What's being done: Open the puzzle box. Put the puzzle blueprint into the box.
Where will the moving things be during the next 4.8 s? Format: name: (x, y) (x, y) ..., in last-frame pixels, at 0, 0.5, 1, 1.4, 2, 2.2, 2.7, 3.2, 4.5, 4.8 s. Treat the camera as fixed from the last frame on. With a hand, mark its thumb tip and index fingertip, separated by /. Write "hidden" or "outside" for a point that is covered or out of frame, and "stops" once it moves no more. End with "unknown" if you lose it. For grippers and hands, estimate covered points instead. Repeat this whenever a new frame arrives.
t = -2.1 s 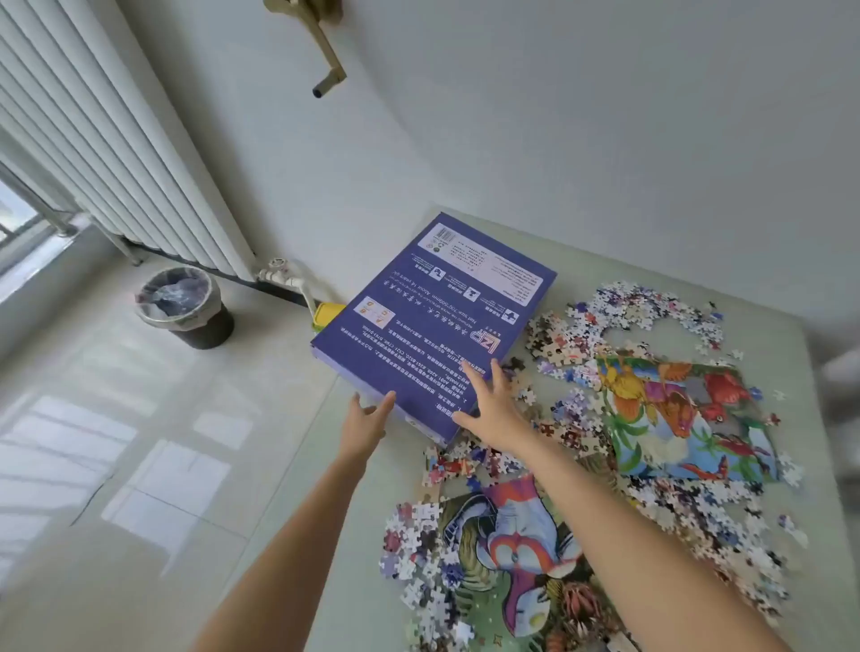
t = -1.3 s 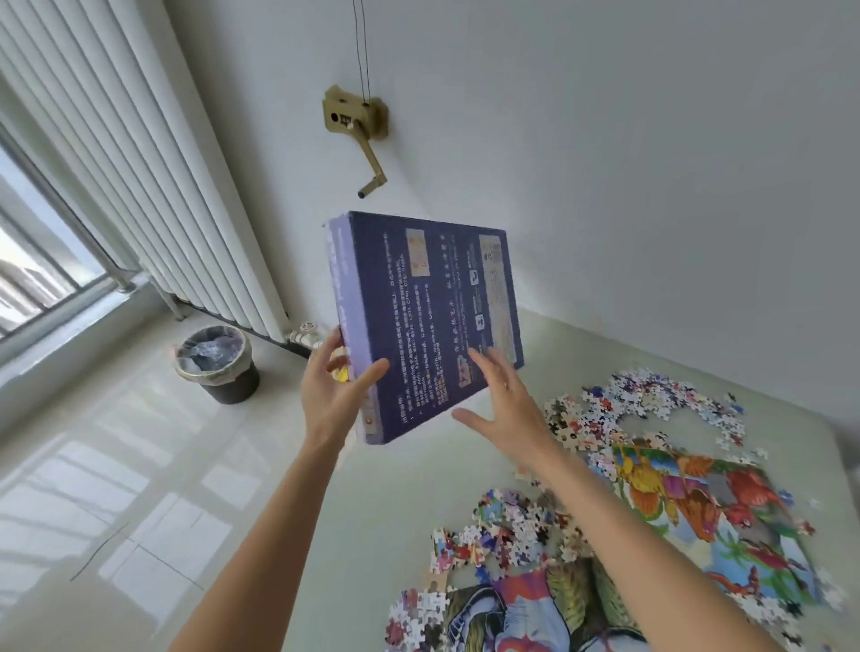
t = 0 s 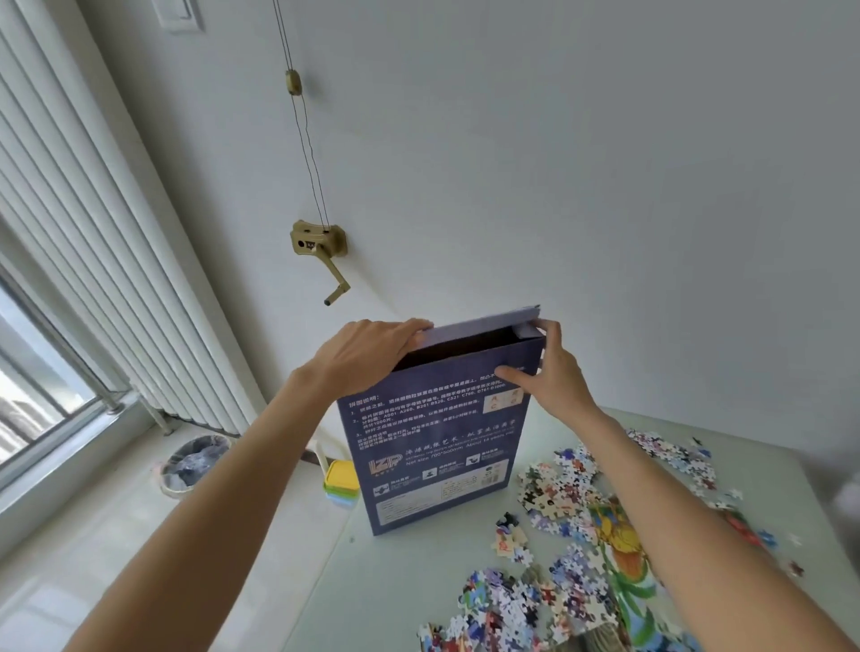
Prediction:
purple puzzle box: (441, 423) (438, 417) (440, 413) (436, 418) (438, 420) (437, 421) (432, 417) (424, 414) stops
dinosaur picture blueprint sheet: (652, 565) (652, 565) (652, 565) (652, 565) (652, 565) (652, 565) (652, 565) (652, 565) (652, 565) (721, 586)
green illustrated blueprint sheet: (591, 643) (591, 643) (591, 643) (591, 643) (591, 643) (591, 643) (591, 643) (591, 643) outside outside
left hand: (424, 331)/(432, 317) (415, 288)/(395, 311) (382, 340)/(388, 314) (317, 347)/(332, 315) (368, 341)/(363, 317) (371, 351)/(355, 315) (359, 385)/(318, 326) (333, 352)/(302, 321) outside/(518, 638) (483, 611)/(480, 595)
right hand: (496, 366)/(528, 325) (499, 328)/(527, 317) (537, 310)/(538, 296) (521, 315)/(514, 310) (519, 318)/(516, 301) (522, 323)/(547, 292) (500, 358)/(518, 343) (519, 363)/(547, 340) outside/(675, 614) (682, 638)/(667, 596)

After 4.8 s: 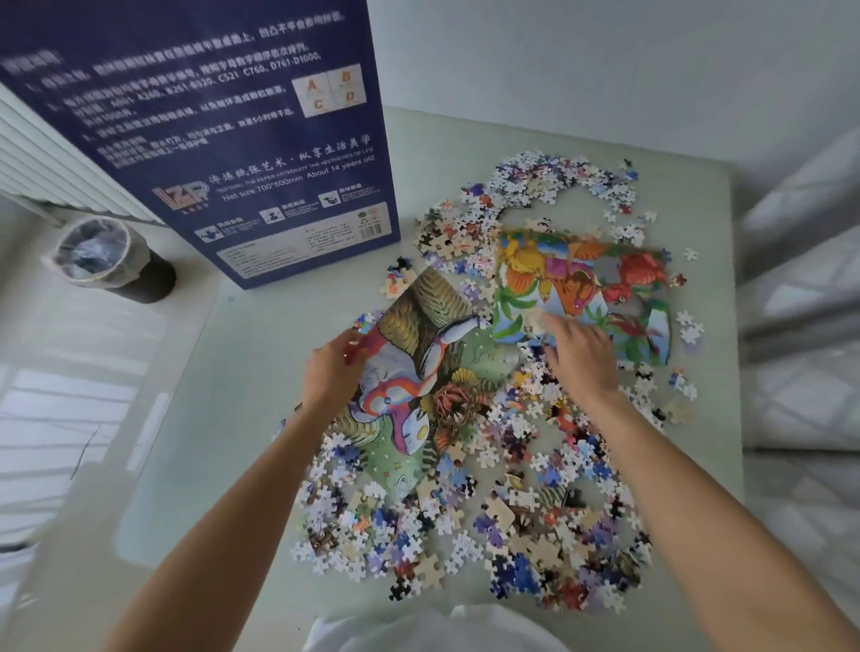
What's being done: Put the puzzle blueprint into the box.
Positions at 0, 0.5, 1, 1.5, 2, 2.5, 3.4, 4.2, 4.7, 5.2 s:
dinosaur picture blueprint sheet: (582, 294) (470, 278) (408, 360) (409, 311) (355, 55) outside outside outside outside (223, 22)
green illustrated blueprint sheet: (419, 376) (415, 390) (328, 432) (243, 392) (14, 287) hidden outside hidden hidden hidden
left hand: (362, 346)/(362, 334) (351, 327)/(369, 334) (362, 365)/(342, 346) (338, 360)/(338, 333) outside outside outside outside outside outside
right hand: (553, 346)/(548, 315) (494, 329)/(472, 313) (471, 386)/(445, 385) (465, 321)/(480, 307) (439, 39)/(456, 44) unknown

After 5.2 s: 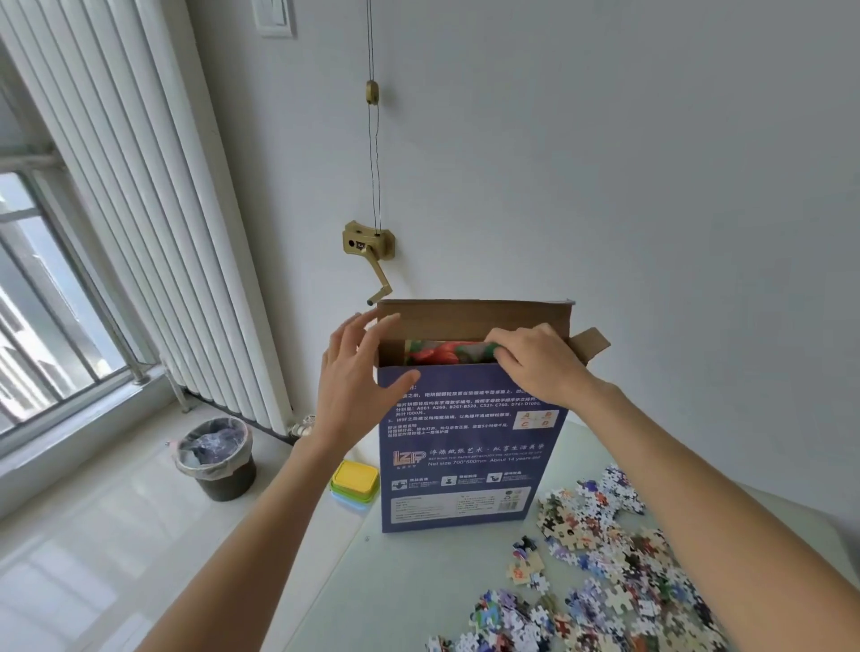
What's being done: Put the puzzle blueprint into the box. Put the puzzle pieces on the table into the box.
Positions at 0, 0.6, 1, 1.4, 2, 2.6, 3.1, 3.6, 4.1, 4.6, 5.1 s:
left hand: (418, 367)/(395, 314) (406, 362)/(389, 322) (449, 392)/(453, 378) outside/(490, 619) outside outside outside outside outside outside outside
right hand: (496, 342)/(485, 348) (478, 347)/(470, 343) (506, 385)/(503, 375) outside outside outside outside outside outside outside outside

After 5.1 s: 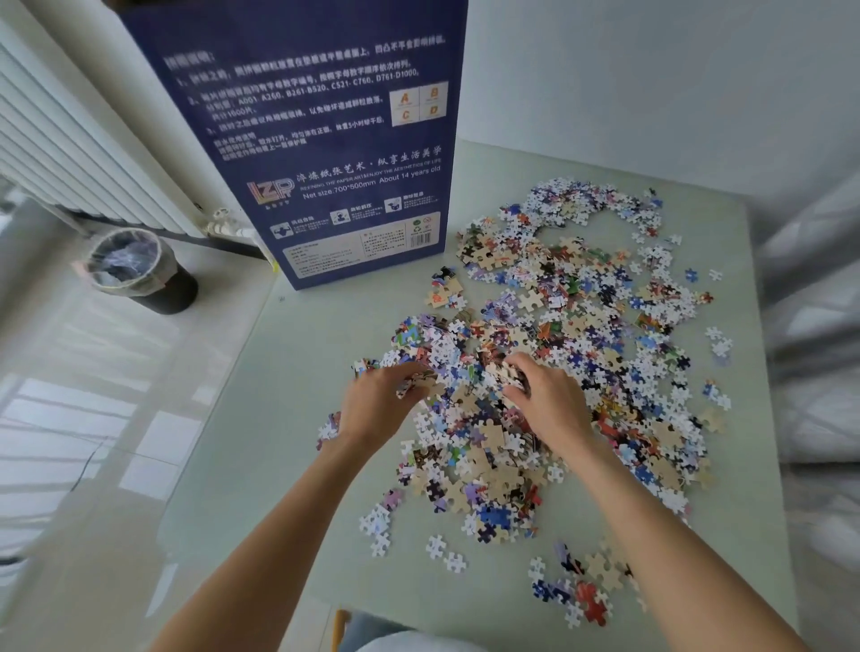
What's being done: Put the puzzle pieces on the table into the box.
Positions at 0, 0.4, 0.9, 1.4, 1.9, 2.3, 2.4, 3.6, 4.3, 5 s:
small handful of puzzle pieces: (414, 384) (284, 134) outside hidden hidden hidden hidden hidden hidden hidden
handful of puzzle pieces: (507, 378) (498, 238) outside outside hidden hidden hidden hidden hidden hidden
small handful of puzzle pieces: hidden hidden hidden hidden hidden hidden hidden (432, 461) (403, 458) (379, 389)
handful of puzzle pieces: hidden hidden hidden hidden hidden hidden hidden (483, 453) (482, 446) (495, 417)
left hand: (427, 383)/(430, 361) (286, 151)/(282, 98) outside outside outside (222, 4)/outside (246, 54)/(244, 24) (448, 490)/(427, 437) (404, 461)/(407, 441) (387, 395)/(394, 372)
right hand: (502, 383)/(505, 353) (493, 250)/(501, 208) outside outside outside outside (330, 50)/(331, 33) (476, 468)/(495, 424) (461, 456)/(482, 431) (475, 422)/(488, 405)

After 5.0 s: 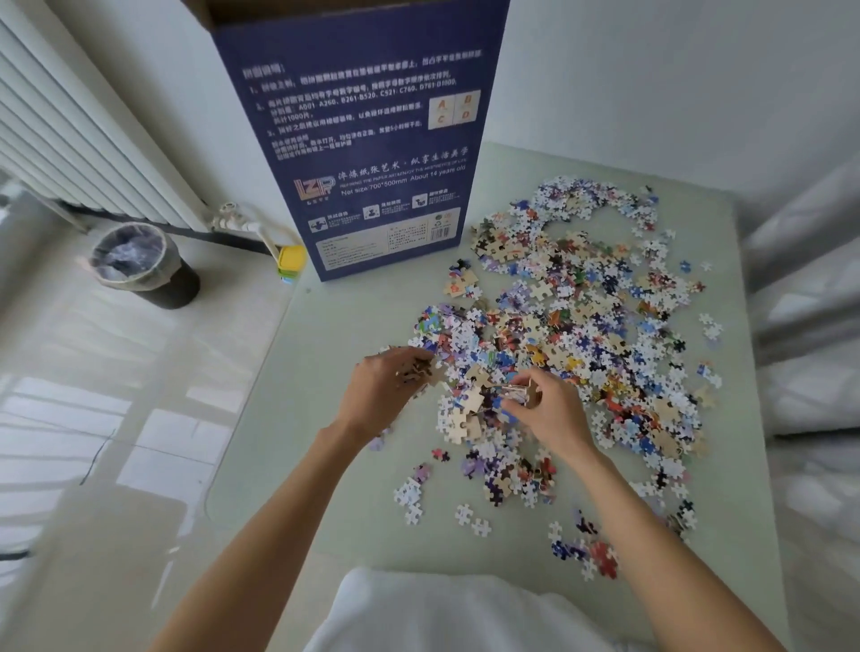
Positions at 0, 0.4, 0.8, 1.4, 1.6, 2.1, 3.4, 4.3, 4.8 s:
small handful of puzzle pieces: (418, 371) outside outside hidden hidden hidden hidden hidden hidden
handful of puzzle pieces: (519, 395) (527, 185) outside outside outside hidden hidden hidden hidden
small handful of puzzle pieces: hidden hidden hidden hidden hidden hidden hidden (465, 364) (443, 361)
handful of puzzle pieces: hidden hidden hidden hidden hidden hidden (486, 375) (497, 385) (509, 378)
left hand: (425, 376)/(430, 355) outside outside (337, 24)/(345, 14) (334, 24)/(345, 15) (339, 9)/outside (463, 402)/(437, 344) (473, 374)/(473, 339) (440, 363)/(447, 345)
right hand: (501, 400)/(512, 386) (506, 196)/(520, 169) outside outside (349, 5)/outside outside (473, 384)/(484, 348) (479, 389)/(497, 370) (500, 380)/(509, 365)

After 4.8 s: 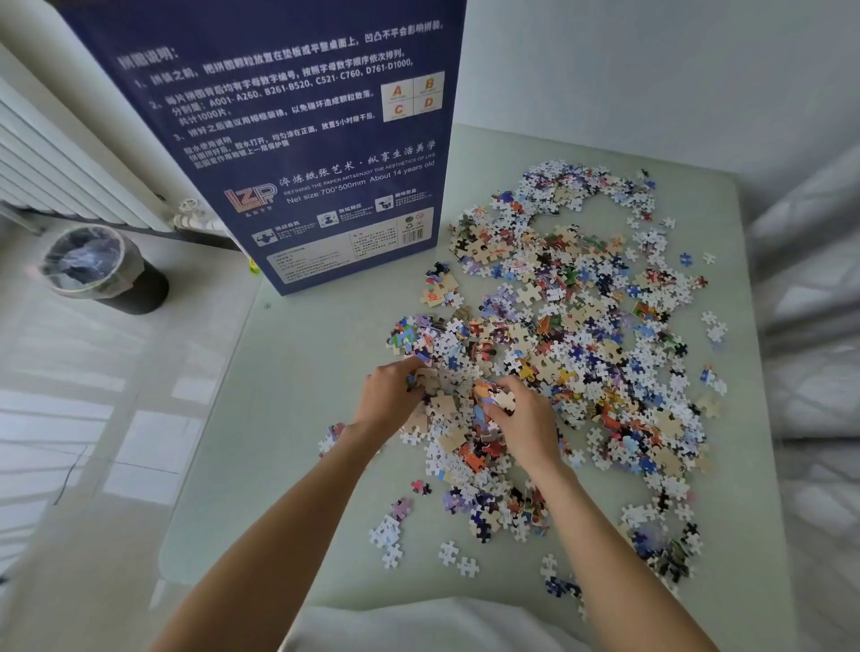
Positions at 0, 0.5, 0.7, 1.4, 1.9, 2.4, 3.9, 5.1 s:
small handful of puzzle pieces: (421, 380) (394, 356) (367, 250) outside hidden hidden hidden hidden
handful of puzzle pieces: (494, 398) (493, 341) (504, 145) outside hidden hidden hidden hidden
small handful of puzzle pieces: hidden hidden hidden hidden hidden hidden (387, 407) outside
handful of puzzle pieces: hidden hidden hidden hidden hidden hidden (461, 447) (457, 216)
left hand: (417, 383)/(425, 361) (400, 362)/(404, 352) (380, 267)/(380, 247) outside outside (401, 326)/(396, 297) (396, 420)/(386, 410) outside
right hand: (484, 401)/(495, 382) (479, 350)/(483, 321) (483, 168)/(494, 120) outside outside (480, 362)/(478, 332) (433, 484)/(447, 403) (438, 227)/(445, 188)

